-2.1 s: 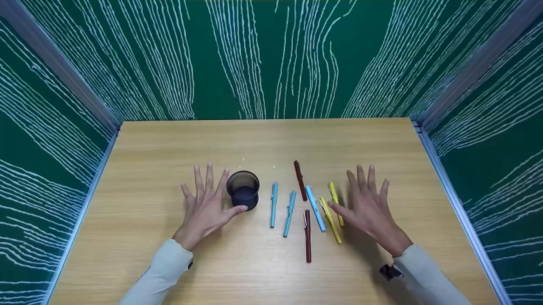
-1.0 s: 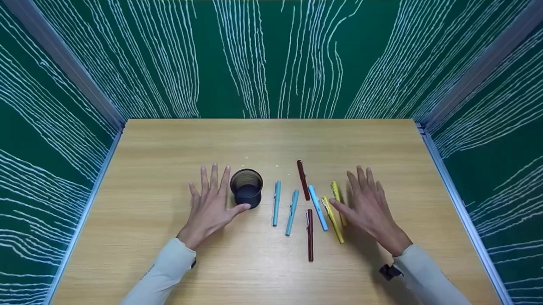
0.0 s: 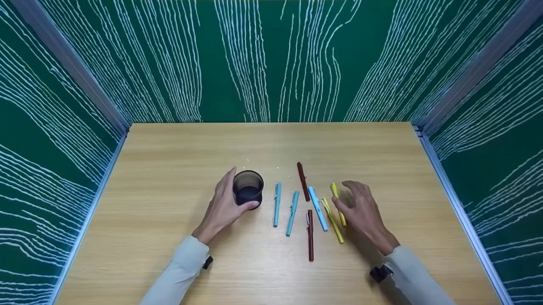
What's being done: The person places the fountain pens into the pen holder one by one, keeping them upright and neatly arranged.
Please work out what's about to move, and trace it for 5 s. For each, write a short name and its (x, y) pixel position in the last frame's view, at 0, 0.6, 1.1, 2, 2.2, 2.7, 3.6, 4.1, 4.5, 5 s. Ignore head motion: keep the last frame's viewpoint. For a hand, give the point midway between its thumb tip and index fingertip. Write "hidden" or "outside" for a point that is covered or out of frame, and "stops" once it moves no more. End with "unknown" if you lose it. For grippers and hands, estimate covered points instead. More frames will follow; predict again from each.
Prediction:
yellow fountain pen: (339, 204) (339, 204) (339, 204) (339, 202) (338, 202) (339, 202) (344, 202) (346, 199) (348, 197) (350, 192)

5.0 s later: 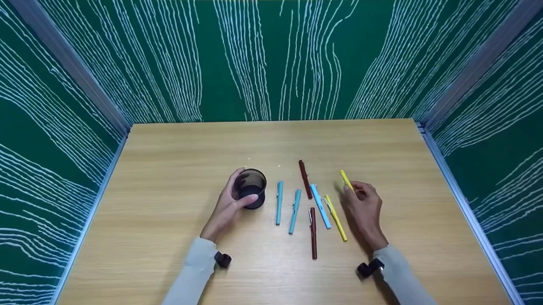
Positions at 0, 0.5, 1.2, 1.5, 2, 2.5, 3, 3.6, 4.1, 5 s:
yellow fountain pen: (352, 189) (346, 178) (328, 172) (321, 172) (307, 169) (294, 166) (287, 163) (273, 158) (261, 171) (253, 179)
right hand: (358, 184) (352, 174) (337, 168) (329, 167) (317, 164) (306, 161) (299, 158) (284, 156) (272, 169) (263, 179)

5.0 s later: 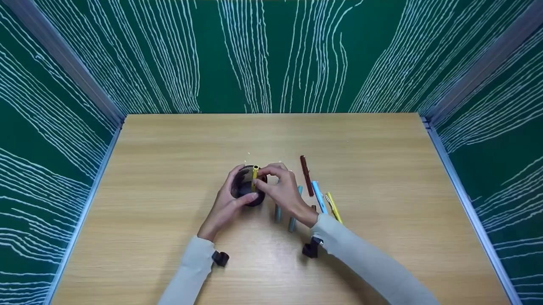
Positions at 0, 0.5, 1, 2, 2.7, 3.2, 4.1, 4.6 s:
right hand: (265, 177) (266, 180) (275, 173) (316, 177) (333, 190) (339, 196) (341, 200) (341, 201)

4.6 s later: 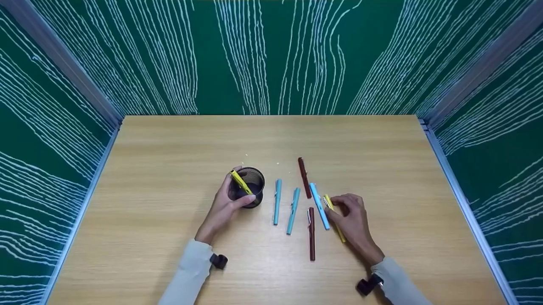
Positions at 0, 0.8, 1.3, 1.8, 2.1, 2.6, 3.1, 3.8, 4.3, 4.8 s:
yellow fountain pen: (336, 219) (338, 218) (339, 216) (338, 213) (337, 213) (338, 214) (340, 214) (341, 216) (343, 209) (346, 197)
right hand: (338, 203) (338, 204) (338, 205) (339, 206) (340, 206) (343, 206) (344, 206) (344, 206) (348, 200) (350, 184)

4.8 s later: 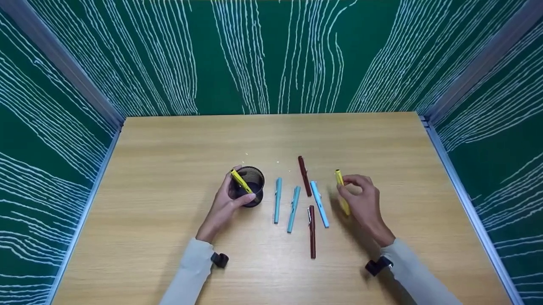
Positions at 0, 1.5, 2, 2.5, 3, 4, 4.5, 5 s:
yellow fountain pen: (343, 191) (311, 166) (298, 163) (285, 160) (273, 160) (261, 179) stops
right hand: (350, 181) (323, 163) (311, 158) (299, 155) (286, 156) (272, 173) stops

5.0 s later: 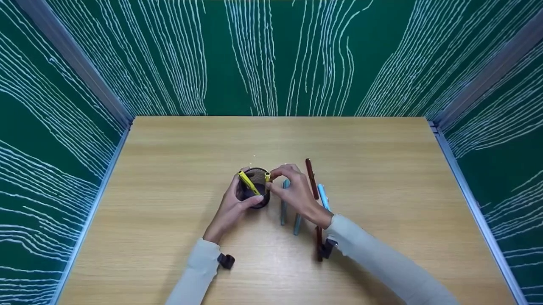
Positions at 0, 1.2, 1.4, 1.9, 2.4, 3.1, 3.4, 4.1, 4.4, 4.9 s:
yellow fountain pen: (267, 183) (255, 180) stops
light blue fountain pen: (327, 205) (327, 205) (327, 205) (327, 205) (331, 209) (336, 207) (337, 207) (341, 198) (337, 191) (331, 182)
right hand: (279, 179) (327, 187) (332, 190) (335, 195) (335, 197) (336, 199) (337, 200) (343, 194) (341, 189) (335, 181)

